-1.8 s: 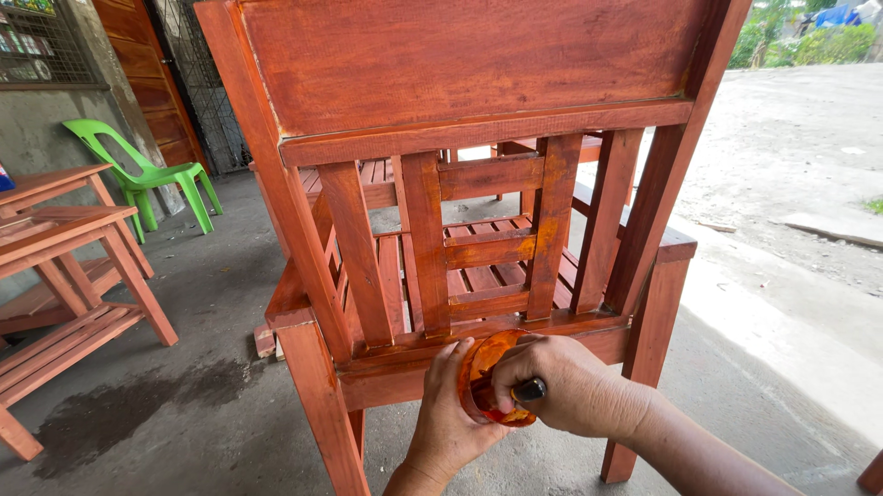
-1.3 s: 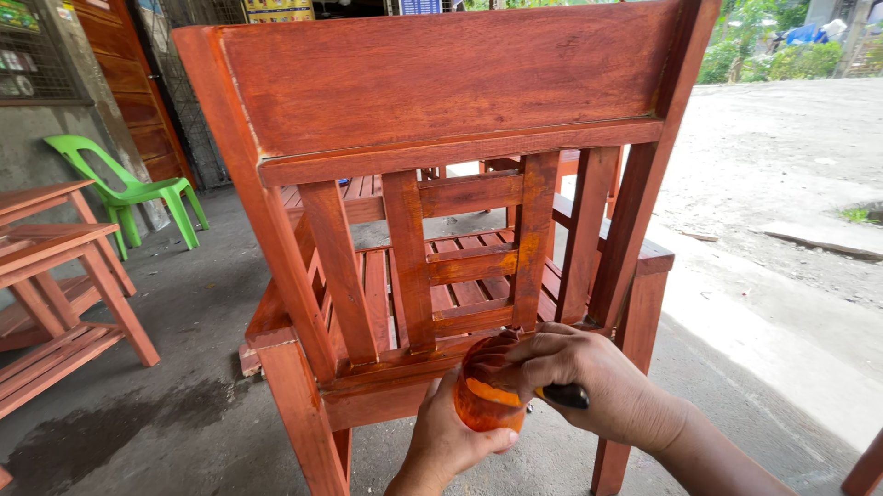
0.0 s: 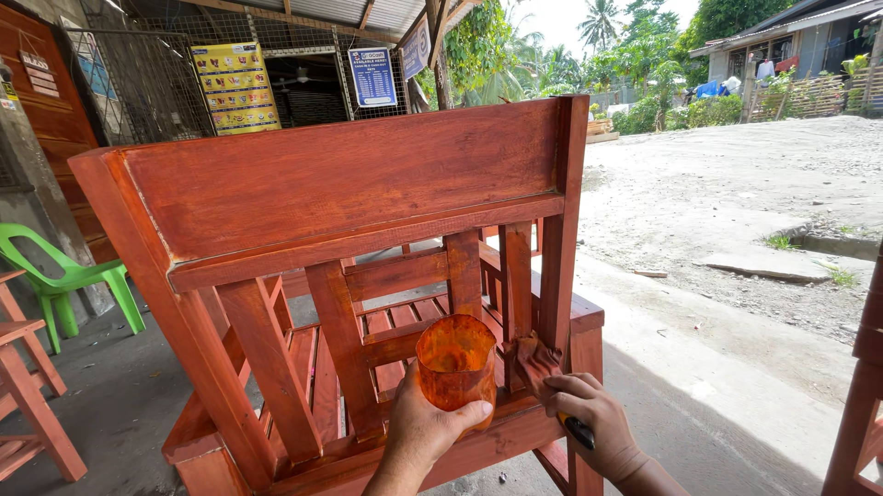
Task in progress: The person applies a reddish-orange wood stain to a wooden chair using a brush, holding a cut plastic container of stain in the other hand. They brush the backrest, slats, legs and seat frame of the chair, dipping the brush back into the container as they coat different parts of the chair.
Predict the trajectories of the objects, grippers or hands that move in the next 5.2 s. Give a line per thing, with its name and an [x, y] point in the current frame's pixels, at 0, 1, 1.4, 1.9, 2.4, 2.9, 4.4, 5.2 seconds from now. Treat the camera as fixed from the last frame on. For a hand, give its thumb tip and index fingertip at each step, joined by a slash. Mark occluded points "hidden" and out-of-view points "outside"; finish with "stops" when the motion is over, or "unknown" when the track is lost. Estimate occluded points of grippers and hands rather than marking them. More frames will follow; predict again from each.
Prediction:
cut plastic stain container: [457, 368] [444, 366] [448, 369] [444, 383] [444, 382] [440, 386] [459, 383] [459, 394]
paintbrush with yellow and black handle: [555, 390] [570, 288] [561, 293] [545, 400] [544, 333] [542, 355] [585, 258] [562, 384]
left hand: [485, 405]/[447, 355] [474, 401]/[439, 353] [478, 406]/[439, 355] [473, 418]/[435, 369] [475, 421]/[433, 371] [470, 427]/[431, 375] [488, 423]/[448, 369] [490, 440]/[449, 380]
right hand: [555, 417]/[552, 409] [557, 300]/[553, 299] [550, 306]/[553, 306] [552, 421]/[548, 422] [552, 340]/[546, 342] [547, 362]/[543, 369] [575, 255]/[585, 256] [549, 379]/[552, 378]

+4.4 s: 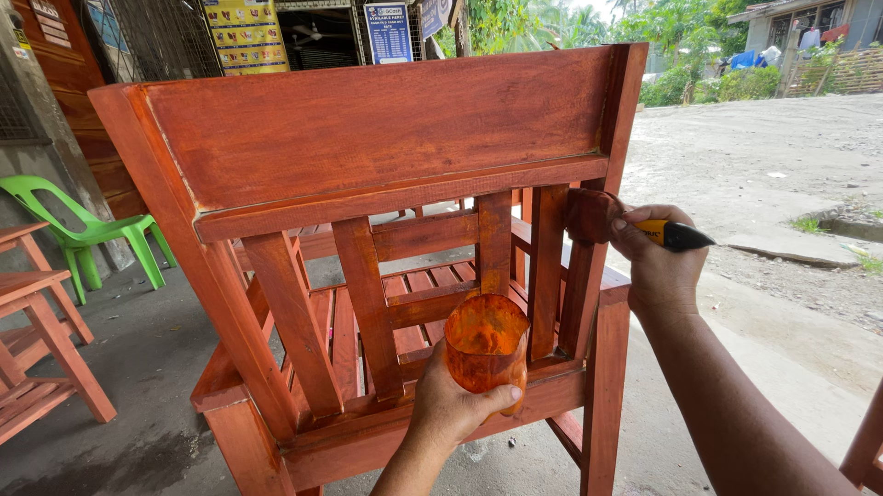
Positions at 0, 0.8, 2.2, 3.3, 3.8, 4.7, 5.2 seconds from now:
cut plastic stain container: [487, 349] [488, 359] [457, 365] [477, 362] [473, 361] [471, 361] [472, 351]
paintbrush with yellow and black handle: [629, 225] [590, 355] [570, 321] [586, 303] [604, 243] [587, 314] [588, 228]
left hand: [517, 389]/[475, 333] [520, 406]/[477, 345] [492, 410]/[448, 350] [511, 408]/[464, 346] [505, 406]/[461, 346] [503, 405]/[462, 344] [505, 394]/[458, 334]
right hand: [618, 221]/[630, 222] [576, 349]/[579, 348] [564, 339]/[567, 331] [577, 314]/[581, 316] [590, 241]/[601, 248] [580, 356]/[573, 349] [590, 262]/[582, 264]

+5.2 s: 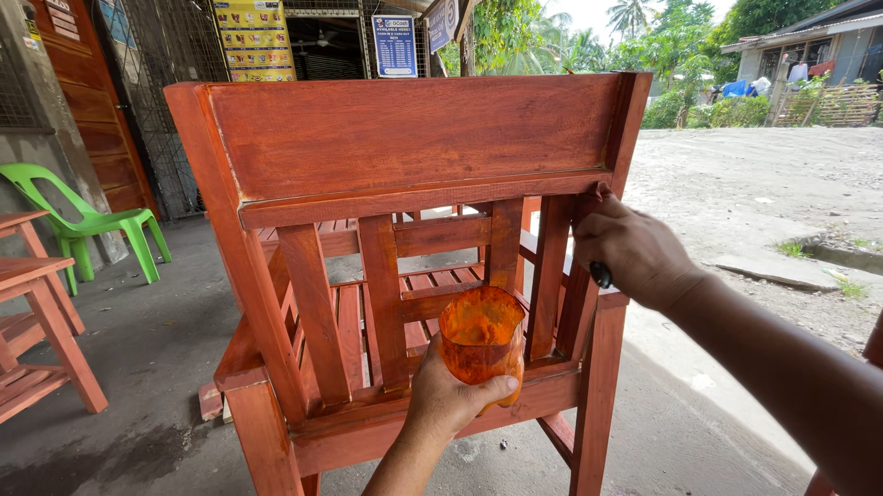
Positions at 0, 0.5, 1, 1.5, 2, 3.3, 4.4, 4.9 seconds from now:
cut plastic stain container: [483, 340] [484, 339] [488, 339] [489, 347] [488, 351] [495, 355] [494, 365] [498, 367]
paintbrush with yellow and black handle: [592, 234] [600, 242] [604, 240] [585, 355] [581, 351] [592, 277] [628, 330] [584, 345]
left hand: [513, 379]/[470, 326] [513, 380]/[472, 326] [519, 377]/[477, 326] [518, 386]/[477, 335] [517, 388]/[477, 336] [525, 391]/[487, 342] [523, 402]/[488, 350] [527, 403]/[491, 354]
right hand: [593, 265]/[585, 266] [598, 270]/[597, 272] [599, 262]/[597, 266] [572, 375]/[581, 380] [574, 383]/[576, 387] [588, 302]/[580, 305] [614, 330]/[622, 328] [568, 344]/[571, 345]

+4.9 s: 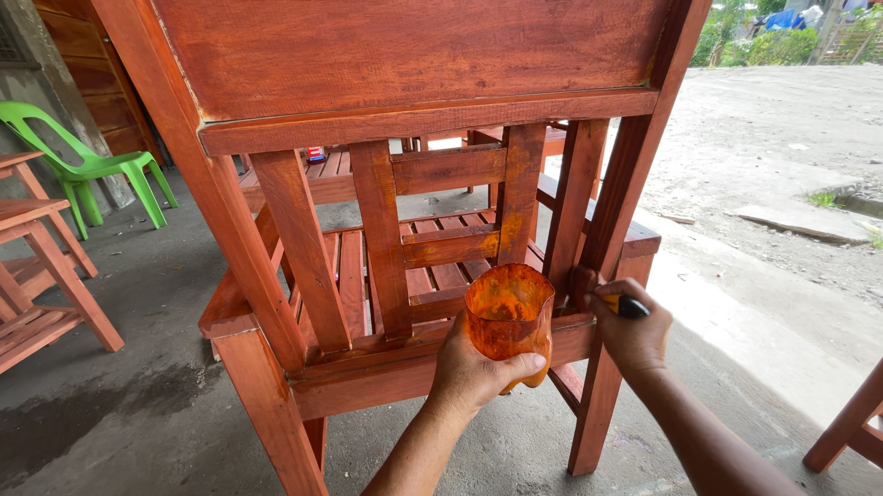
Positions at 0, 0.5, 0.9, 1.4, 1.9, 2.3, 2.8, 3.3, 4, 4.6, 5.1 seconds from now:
cut plastic stain container: [509, 320] [505, 317] [499, 332] [501, 328] [482, 327] [474, 319] [466, 341] [466, 374] [468, 380] [508, 337] [506, 333]
paintbrush with yellow and black handle: [606, 296] [597, 305] [599, 296] [563, 323] [574, 316] [653, 198] [581, 326] [566, 341] [493, 407] [648, 315] [643, 329]
left hand: [540, 360]/[502, 305] [536, 359]/[497, 304] [531, 375]/[492, 318] [533, 371]/[497, 313] [513, 371]/[477, 317] [507, 362]/[468, 306] [501, 383]/[455, 325] [488, 428]/[436, 343] [501, 430]/[441, 343] [532, 388]/[477, 318] [528, 384]/[477, 319]
right hand: [587, 295]/[591, 296] [578, 305]/[583, 304] [586, 302]/[593, 297] [572, 333]/[552, 326] [571, 316]/[571, 327] [633, 202]/[636, 209] [581, 341]/[576, 342] [560, 361]/[565, 363] [495, 427]/[488, 433] [638, 316]/[653, 317] [626, 325]/[639, 331]

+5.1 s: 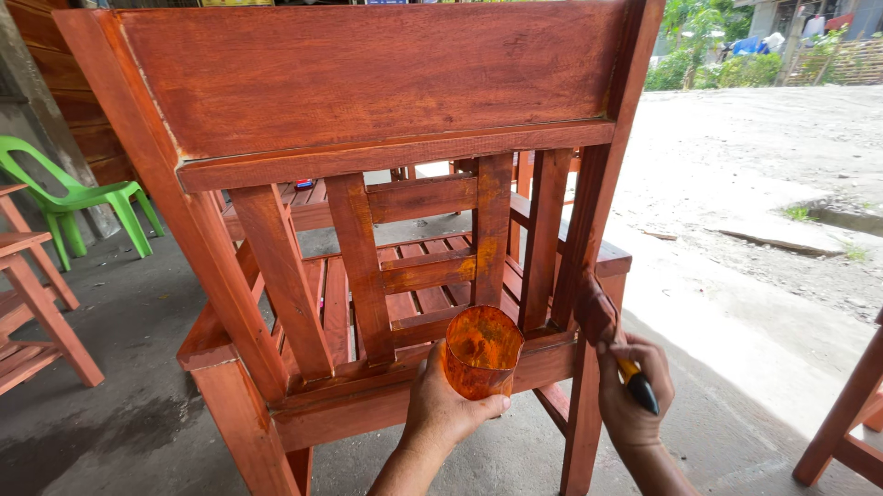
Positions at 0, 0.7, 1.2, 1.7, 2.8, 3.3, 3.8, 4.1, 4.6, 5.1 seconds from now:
cut plastic stain container: [483, 355] [472, 354] [463, 358] [471, 350] [481, 297] [559, 241] [561, 183] [559, 161] [526, 190] [510, 226]
paintbrush with yellow and black handle: [615, 347] [633, 311] [604, 355] [620, 330] [734, 92] [722, 130] [704, 137] [746, 3] [726, 74] [636, 229]
left hand: [506, 406]/[456, 342] [498, 405]/[445, 339] [491, 405]/[430, 344] [493, 400]/[445, 338] [508, 340]/[471, 284] [594, 280]/[545, 230] [601, 216]/[551, 170] [600, 196]/[552, 152] [562, 227]/[519, 183] [543, 260]/[504, 210]
right hand: [599, 344]/[612, 350] [614, 309]/[629, 316] [594, 352]/[599, 356] [606, 323]/[614, 325] [709, 97]/[735, 99] [693, 140]/[705, 141] [674, 152]/[685, 154] [724, 31]/[734, 29] [706, 102]/[713, 102] [625, 246]/[631, 244]

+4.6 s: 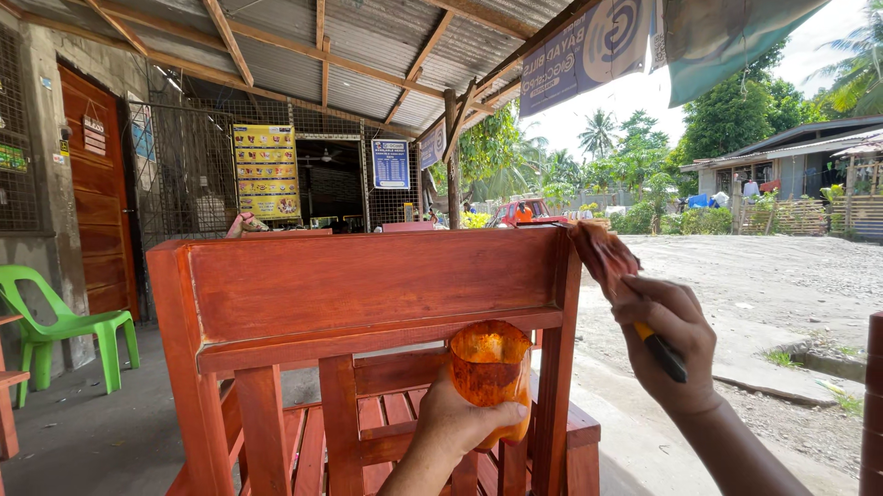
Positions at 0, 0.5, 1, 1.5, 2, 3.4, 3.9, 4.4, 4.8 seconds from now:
cut plastic stain container: [490, 373] [477, 406] [471, 441] [466, 456] [465, 466] outside outside outside outside
paintbrush with yellow and black handle: [628, 299] [589, 409] outside [587, 491] [581, 492] outside outside outside outside
left hand: [520, 411]/[485, 364] [506, 443]/[473, 388] [499, 484]/[467, 430] outside/[463, 445] outside/[457, 451] outside/[436, 487] outside outside outside
right hand: [618, 316]/[622, 318] [582, 425]/[586, 425] outside outside outside outside outside outside outside

